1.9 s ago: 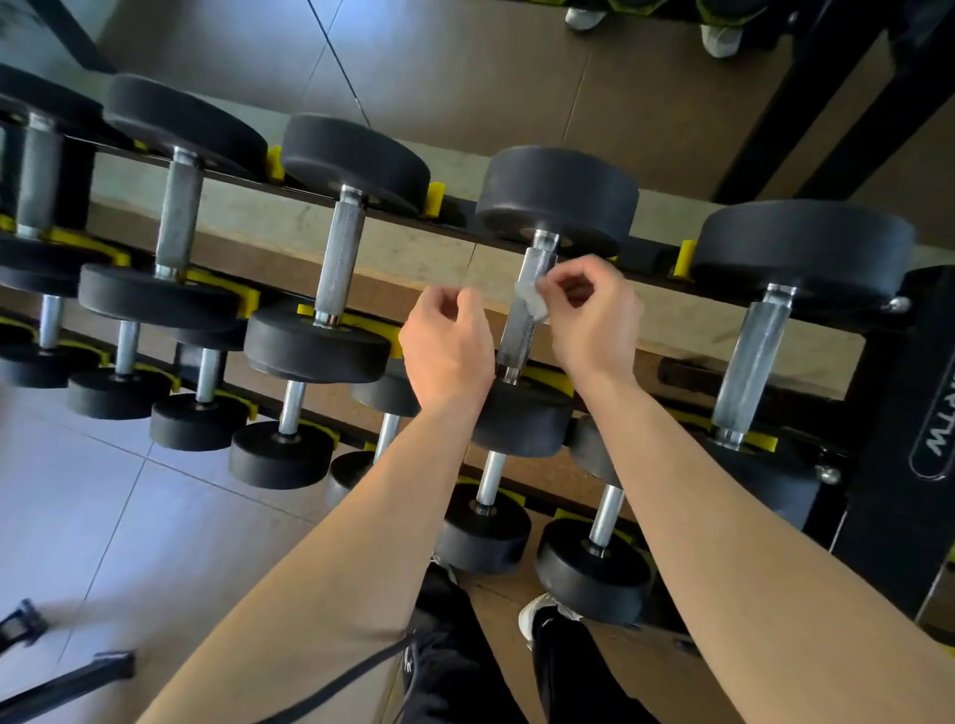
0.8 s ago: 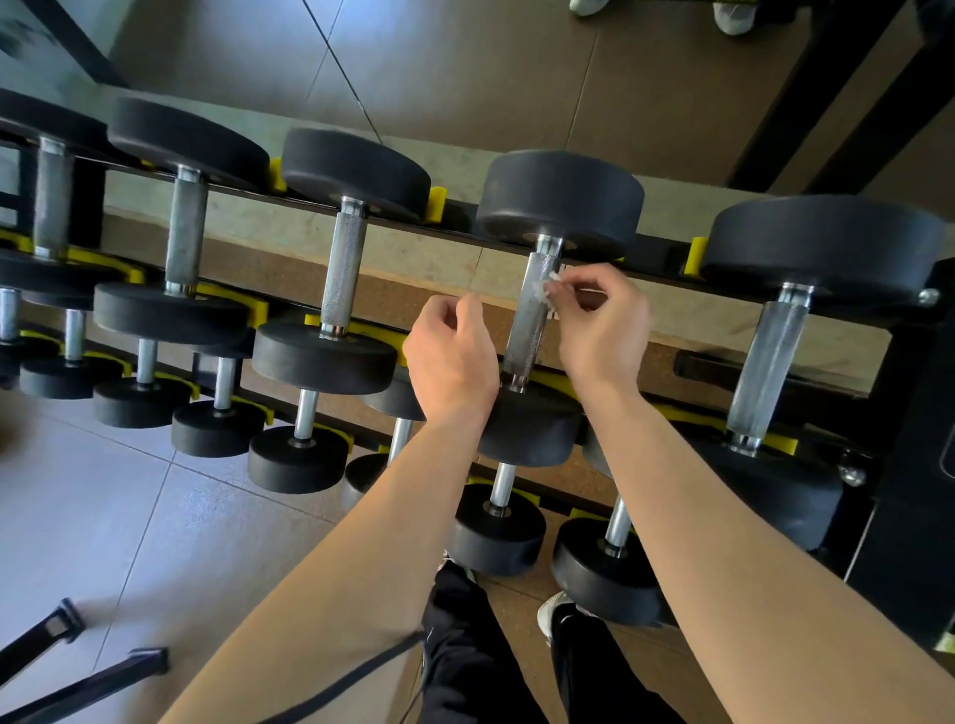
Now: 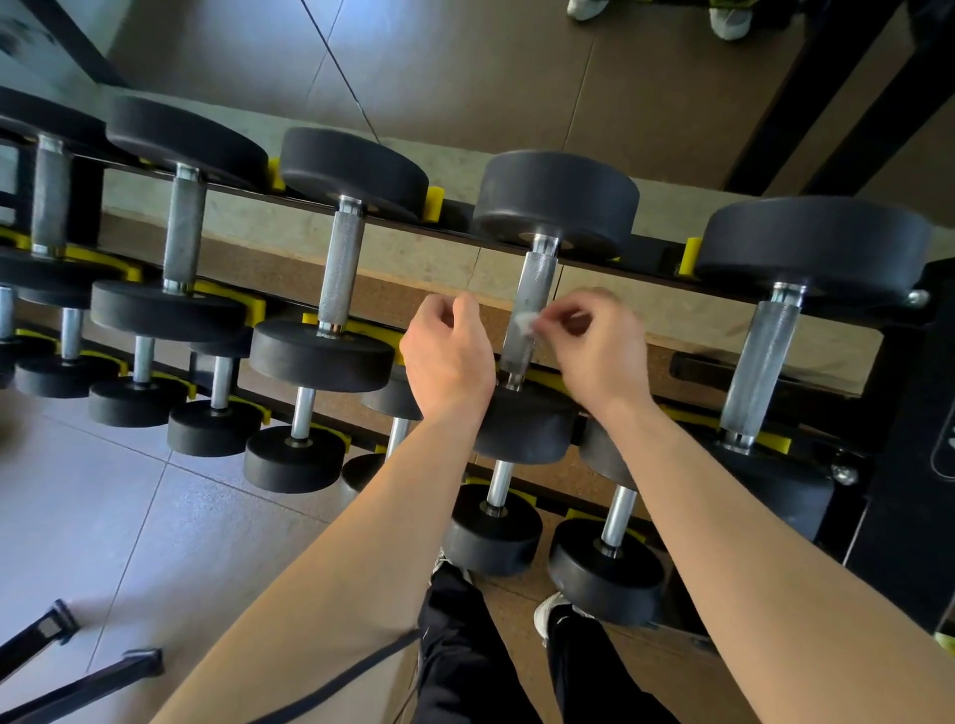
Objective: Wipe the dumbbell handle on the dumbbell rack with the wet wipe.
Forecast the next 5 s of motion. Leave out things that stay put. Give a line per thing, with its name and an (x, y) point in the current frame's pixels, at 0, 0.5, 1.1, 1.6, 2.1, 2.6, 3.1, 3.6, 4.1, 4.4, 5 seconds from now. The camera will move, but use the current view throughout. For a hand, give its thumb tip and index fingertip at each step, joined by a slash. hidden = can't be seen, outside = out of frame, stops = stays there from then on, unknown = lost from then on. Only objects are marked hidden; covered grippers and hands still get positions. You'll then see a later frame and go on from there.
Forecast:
small white wet wipe: (527, 322) (536, 315) (547, 286) (542, 259) (520, 333) (514, 272) (518, 275) (516, 295) (524, 270) (516, 332) (524, 350)
left hand: (461, 300)/(479, 317) (463, 299)/(484, 315) (462, 302)/(483, 319) (465, 302)/(484, 318) (499, 307)/(508, 306) (515, 256)/(510, 249) (521, 268)/(524, 259) (510, 282)/(512, 278) (523, 264)/(522, 252) (515, 332)/(517, 314) (525, 349)/(528, 337)
right hand: (532, 318)/(537, 314) (548, 308)/(544, 305) (556, 279)/(557, 273) (558, 255)/(562, 249) (529, 332)/(534, 322) (552, 350)/(542, 344) (557, 354)/(539, 359) (559, 352)/(538, 359) (559, 353)/(538, 360) (557, 352)/(536, 360) (553, 344)/(535, 346)

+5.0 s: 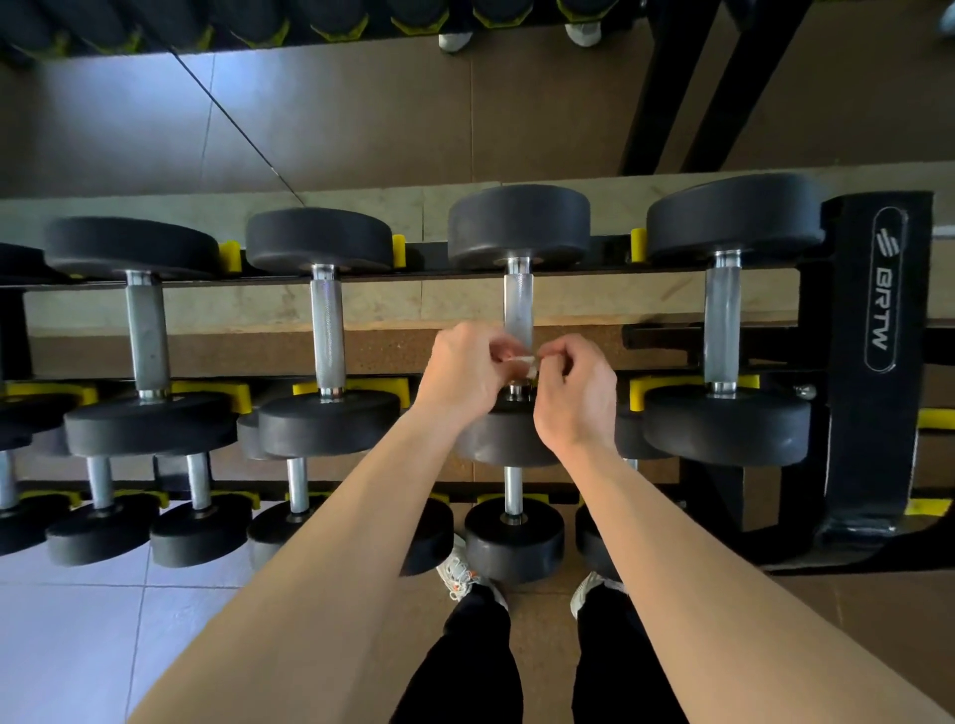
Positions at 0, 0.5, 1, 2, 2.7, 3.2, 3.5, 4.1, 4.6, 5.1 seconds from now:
small white wet wipe: (527, 363) (523, 285) (519, 316) (345, 417) (291, 317) (320, 301) (316, 302) (320, 295) (322, 313) (324, 342)
left hand: (528, 362)/(526, 350) (465, 343)/(474, 326) (430, 363)/(442, 351) (332, 413)/(326, 401) (279, 311)/(276, 299) (309, 304)/(311, 297) (305, 301)/(307, 291) (308, 296)/(309, 286) (308, 315)/(310, 311) (309, 340)/(312, 334)
right hand: (551, 350)/(535, 357) (536, 281)/(537, 271) (525, 306)/(526, 301) (360, 406)/(338, 393) (334, 342)/(337, 337) (350, 343)/(340, 344) (346, 353)/(340, 351) (359, 360)/(341, 372) stops

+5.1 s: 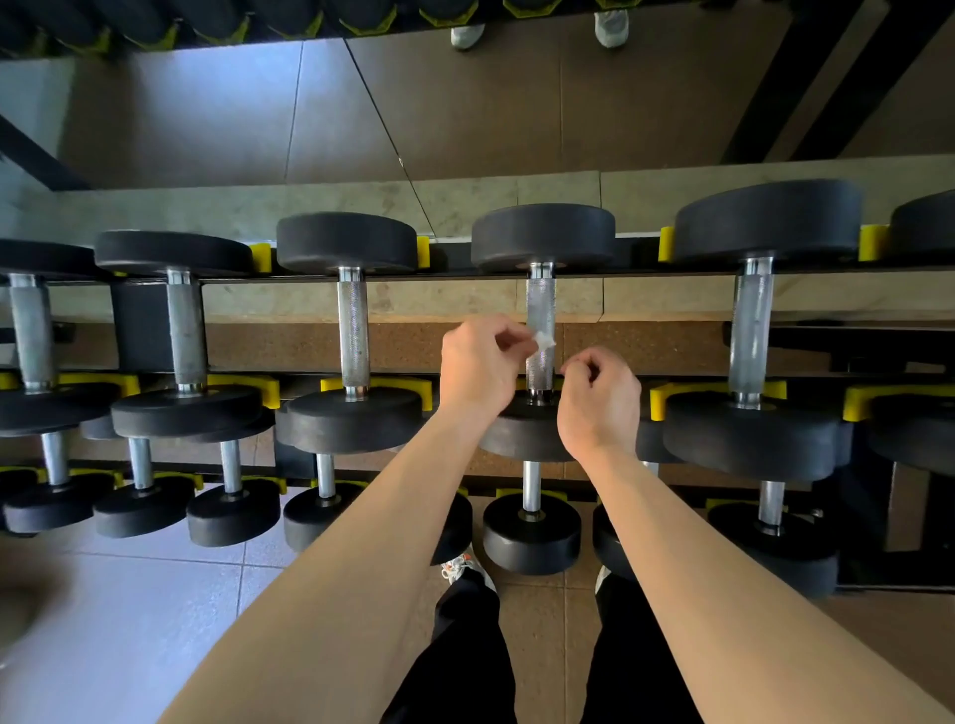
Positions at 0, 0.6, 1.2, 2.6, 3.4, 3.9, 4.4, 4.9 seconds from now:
small white wet wipe: (543, 343) (534, 386) (541, 378) (552, 342) (539, 326) (546, 298) (551, 282) (535, 334)
left hand: (529, 341)/(528, 335) (525, 387)/(521, 382) (533, 376)/(531, 368) (550, 341)/(553, 329) (499, 324)/(506, 320) stops
right hand: (578, 361)/(562, 373) (580, 361)/(563, 374) (577, 359)/(563, 373) (554, 343)/(553, 331) (540, 325)/(547, 323) (554, 293)/(556, 286) (550, 283)/(554, 271) (539, 331)/(540, 320)

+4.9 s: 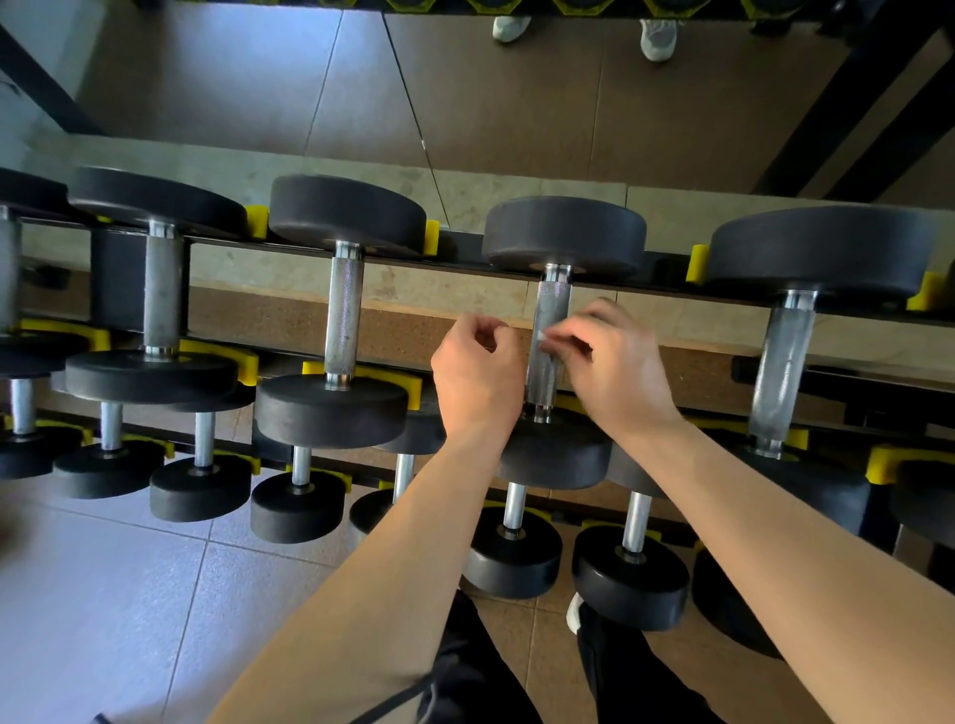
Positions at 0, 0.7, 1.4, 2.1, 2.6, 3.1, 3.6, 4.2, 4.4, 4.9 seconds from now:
small white wet wipe: (542, 342) (550, 308) (534, 352) (546, 350) (549, 343) (539, 334) (548, 349) (562, 338) (557, 336) (547, 383)
right hand: (547, 339)/(549, 328) (563, 312)/(561, 296) (548, 358)/(542, 344) (557, 350)/(553, 342) (557, 347)/(551, 337) (545, 340)/(545, 329) (558, 349)/(558, 341) (569, 334)/(563, 325) (563, 336)/(562, 334) (552, 383)/(551, 377)

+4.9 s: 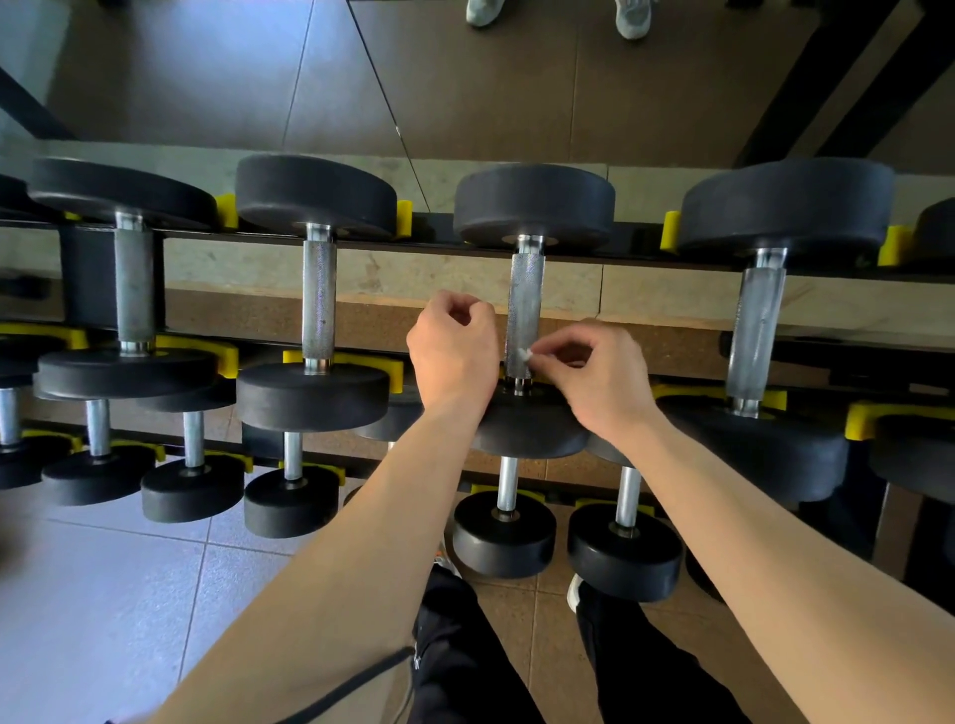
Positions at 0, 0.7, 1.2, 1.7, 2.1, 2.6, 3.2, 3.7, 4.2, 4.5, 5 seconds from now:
small white wet wipe: (525, 355) (544, 281) (526, 341) (530, 317) (516, 353) (516, 334) (504, 329) (510, 281) (508, 284) (512, 280) (507, 326)
left hand: (476, 305)/(482, 299) (475, 304)/(483, 299) (474, 305)/(482, 300) (474, 307)/(482, 302) (474, 307)/(483, 303) (504, 315)/(504, 308) (508, 324)/(501, 313) (507, 276)/(505, 264) (506, 278)/(504, 269) (510, 283)/(506, 272) (505, 318)/(507, 315)
right hand: (530, 356)/(528, 349) (553, 274)/(549, 263) (531, 338)/(531, 332) (537, 313)/(537, 307) (522, 346)/(524, 340) (524, 324)/(522, 321) (541, 325)/(528, 310) (565, 350)/(560, 339) (565, 352)/(548, 352) stops

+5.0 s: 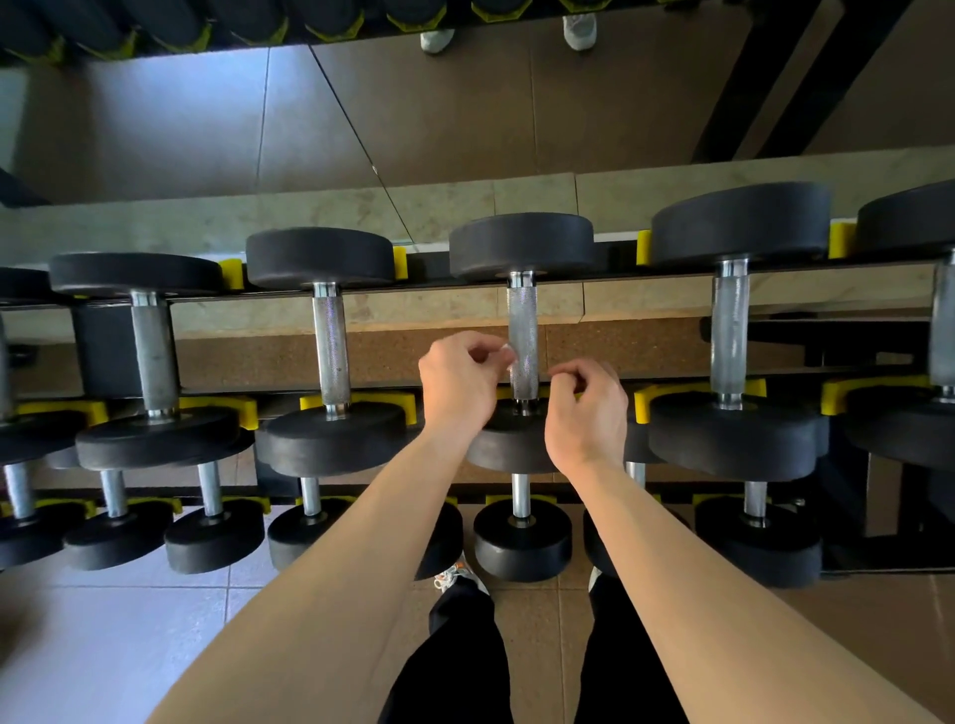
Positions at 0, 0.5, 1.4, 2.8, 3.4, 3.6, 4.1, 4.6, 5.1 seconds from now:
small white wet wipe: (509, 354) (507, 361) (517, 372) (521, 366) (534, 325) (519, 366) (532, 368) (433, 437) (289, 488)
left hand: (506, 347)/(507, 344) (507, 356)/(507, 354) (524, 367)/(520, 354) (478, 352)/(486, 345) (472, 352)/(479, 342) (471, 353)/(478, 343) (473, 349)/(479, 342) (406, 419)/(420, 413) (272, 496)/(270, 470)
right hand: (565, 373)/(550, 379) (566, 373)/(549, 379) (565, 370)/(548, 369) (525, 367)/(530, 365) (537, 322)/(537, 315) (524, 369)/(527, 363) (531, 365)/(536, 363) (438, 434)/(442, 420) (291, 478)/(289, 459)

